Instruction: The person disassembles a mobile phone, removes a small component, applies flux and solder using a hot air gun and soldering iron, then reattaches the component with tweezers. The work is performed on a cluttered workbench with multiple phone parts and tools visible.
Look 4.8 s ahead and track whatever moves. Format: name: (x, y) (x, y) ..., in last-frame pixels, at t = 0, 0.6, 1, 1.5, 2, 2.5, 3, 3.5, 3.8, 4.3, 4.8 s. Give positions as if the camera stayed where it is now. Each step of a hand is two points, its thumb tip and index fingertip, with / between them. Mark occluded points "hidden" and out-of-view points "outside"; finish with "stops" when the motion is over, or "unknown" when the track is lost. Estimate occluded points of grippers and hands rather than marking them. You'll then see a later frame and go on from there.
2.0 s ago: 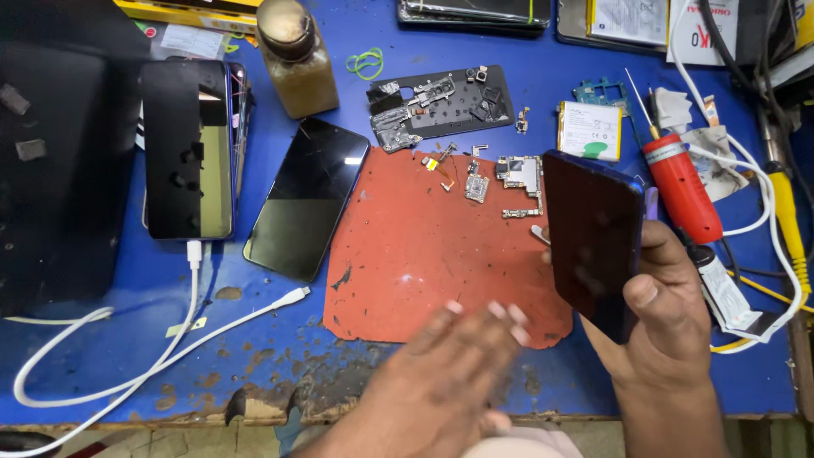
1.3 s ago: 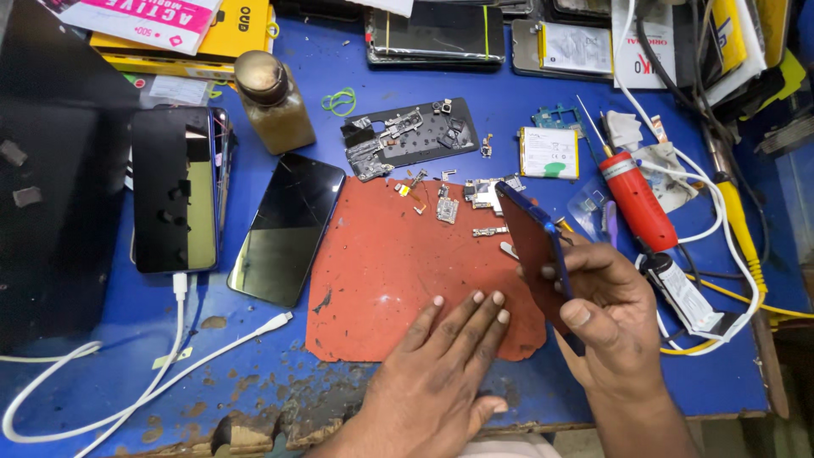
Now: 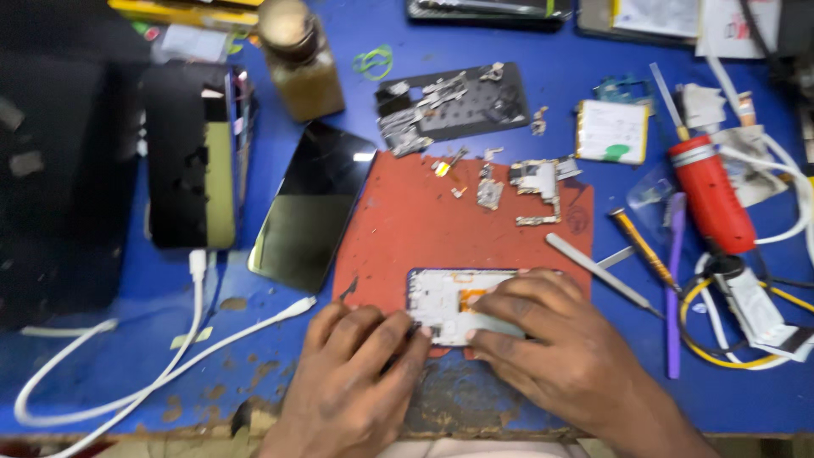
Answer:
left hand: (407, 376)/(420, 334) (396, 354)/(408, 322) (397, 360)/(415, 323) (407, 361)/(413, 328) (373, 371)/(402, 317) (400, 377)/(419, 334) (399, 370)/(413, 335) stops
right hand: (477, 363)/(476, 334) (477, 352)/(476, 328) (479, 351)/(473, 329) (476, 358)/(475, 328) (478, 359)/(480, 329) (480, 360)/(480, 330) (477, 358)/(480, 330) (499, 325)/(503, 307) (530, 288)/(528, 270) (486, 141)/(476, 120) (505, 145)/(496, 119)

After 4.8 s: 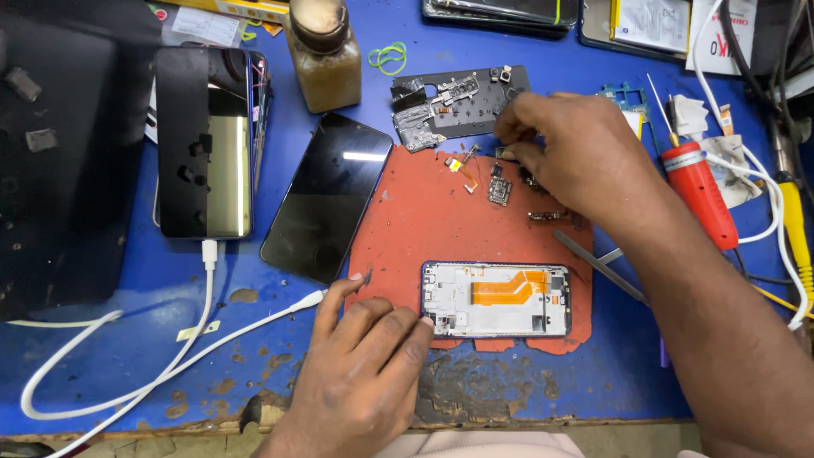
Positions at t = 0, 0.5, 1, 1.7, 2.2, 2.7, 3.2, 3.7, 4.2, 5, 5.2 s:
small silver metal bracket: hidden hidden hidden hidden hidden hidden (458, 371) (450, 380) (429, 362) (450, 326) (452, 323)
left hand: (410, 360)/(423, 324) (406, 360)/(424, 324) (404, 357)/(422, 322) (405, 357)/(423, 322) (407, 359)/(422, 324) (405, 359)/(423, 327) (454, 379)/(448, 354) (451, 387)/(441, 366) (423, 368)/(411, 353) (438, 338)/(443, 311) (437, 338)/(444, 308)
right hand: (514, 151)/(507, 125) (513, 146)/(504, 119) (535, 149)/(521, 108) (534, 141)/(539, 136) (529, 151)/(536, 146) (563, 155)/(550, 137) (478, 371)/(475, 361) (464, 378)/(462, 367) (490, 344)/(488, 330) (466, 341)/(466, 312) (467, 341)/(467, 313)

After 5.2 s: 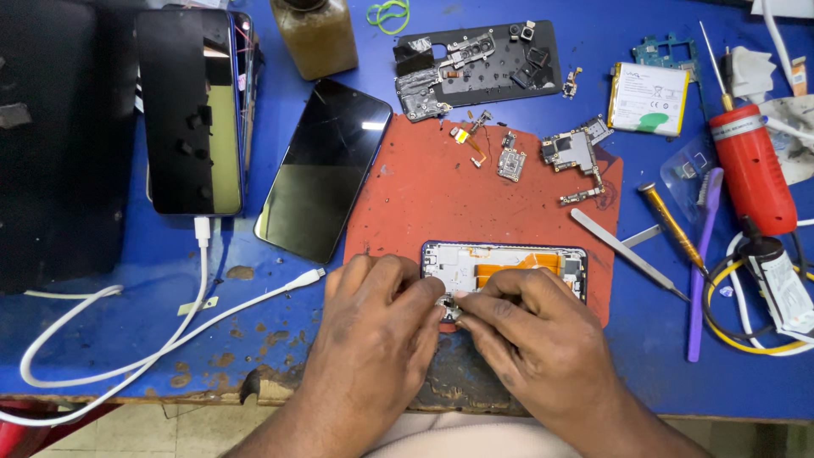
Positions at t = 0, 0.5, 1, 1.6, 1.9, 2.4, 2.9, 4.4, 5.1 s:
gold precision screwdriver: (674, 228) (674, 228) (674, 228) (674, 228) (674, 228) (674, 228) (674, 228) (563, 214) (590, 219)
left hand: (435, 320)/(443, 290) (430, 317)/(437, 286) (417, 324)/(431, 299) (421, 348)/(439, 307) (419, 343)/(434, 307) (410, 336)/(426, 302) (402, 329)/(421, 299) (479, 236)/(480, 216) (476, 214)/(478, 202)
right hand: (468, 325)/(468, 296) (466, 324)/(469, 296) (465, 326)/(452, 293) (480, 317)/(468, 284) (481, 325)/(456, 289) (487, 316)/(473, 290) (724, 248)/(739, 220) (551, 231)/(595, 196) (574, 231)/(634, 205)

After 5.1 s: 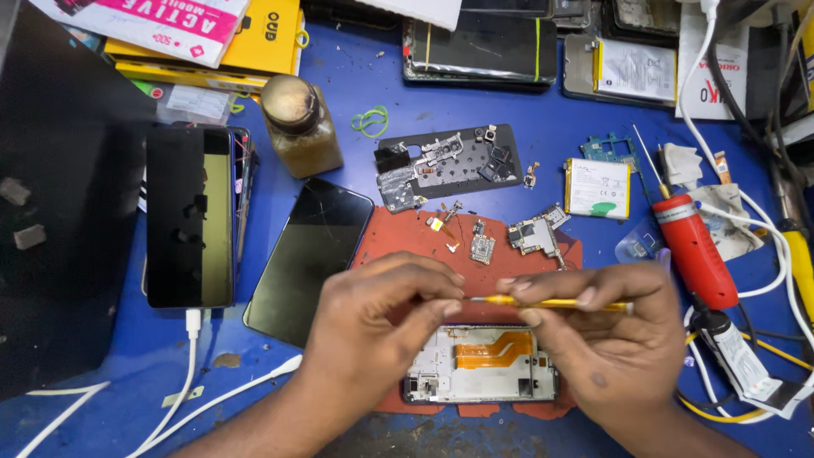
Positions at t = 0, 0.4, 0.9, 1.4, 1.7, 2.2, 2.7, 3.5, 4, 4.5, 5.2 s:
gold precision screwdriver: (553, 304) (582, 299) (577, 314) (554, 328) (545, 334) (542, 317) (583, 306) (483, 391) (466, 394) (456, 395) (442, 397)
left hand: (450, 305)/(451, 294) (446, 306)/(444, 299) (449, 310)/(452, 304) (454, 315)/(459, 311) (453, 314)/(458, 310) (457, 316)/(463, 305) (356, 268)/(355, 228) (420, 454)/(425, 400) (422, 457)/(425, 410) outside/(421, 419) outside/(424, 421)
right hand: (540, 316)/(588, 296) (569, 310)/(629, 288) (565, 325)/(634, 304) (544, 340)/(613, 320) (532, 350)/(584, 342) (532, 334)/(583, 316) (563, 318)/(634, 293) (480, 401)/(489, 388) (464, 404)/(463, 391) (457, 415)/(477, 399) (447, 426)/(457, 407)

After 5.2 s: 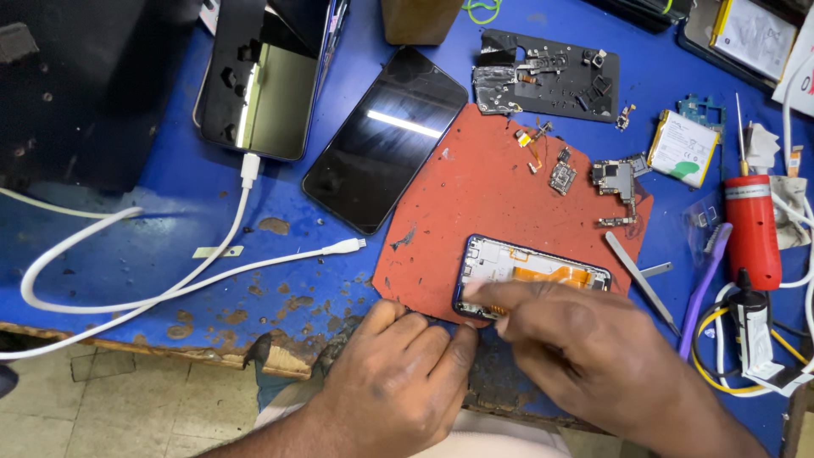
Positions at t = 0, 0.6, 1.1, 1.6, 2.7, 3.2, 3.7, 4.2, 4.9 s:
gold precision screwdriver: (499, 309) (495, 307) hidden hidden (705, 85) (716, 68) (602, 296) (579, 307) (579, 317)
left hand: (459, 369)/(466, 331) (459, 372)/(465, 329) (457, 370)/(468, 328) (456, 369)/(465, 330) (476, 337)/(477, 288) (472, 336)/(476, 288) (454, 314)/(454, 292) (467, 324)/(472, 303) (463, 323)/(468, 312)
right hand: (501, 337)/(517, 320) (492, 336)/(500, 312) (495, 343)/(500, 317) (500, 344)/(499, 311) (673, 94)/(740, 72) (667, 76)/(749, 42) (575, 310)/(639, 281) (551, 322)/(608, 292) (551, 328)/(615, 307)

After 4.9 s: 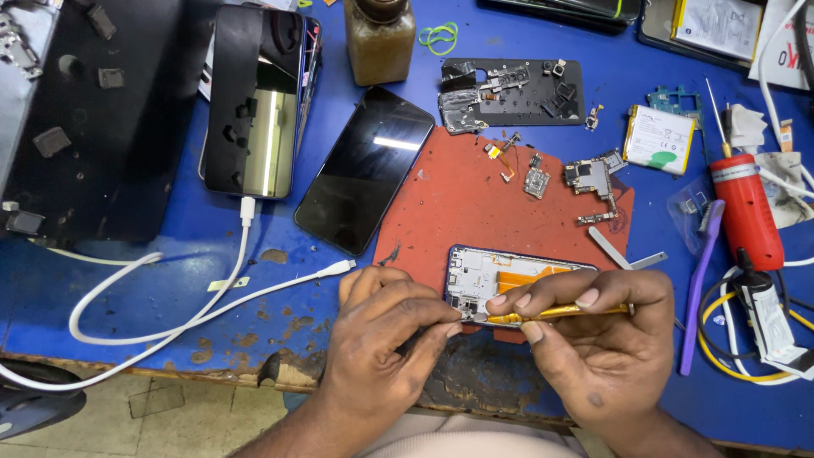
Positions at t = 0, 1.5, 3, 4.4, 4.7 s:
gold precision screwdriver: (557, 313) (550, 320) (495, 313) hidden hidden
left hand: (452, 328)/(452, 318) (454, 331)/(452, 318) (460, 367)/(473, 316) (451, 371)/(465, 330) (453, 370)/(465, 336)
right hand: (534, 327)/(588, 300) (527, 331)/(580, 310) (499, 337)/(511, 322) (478, 343)/(474, 320) (481, 339)/(478, 316)

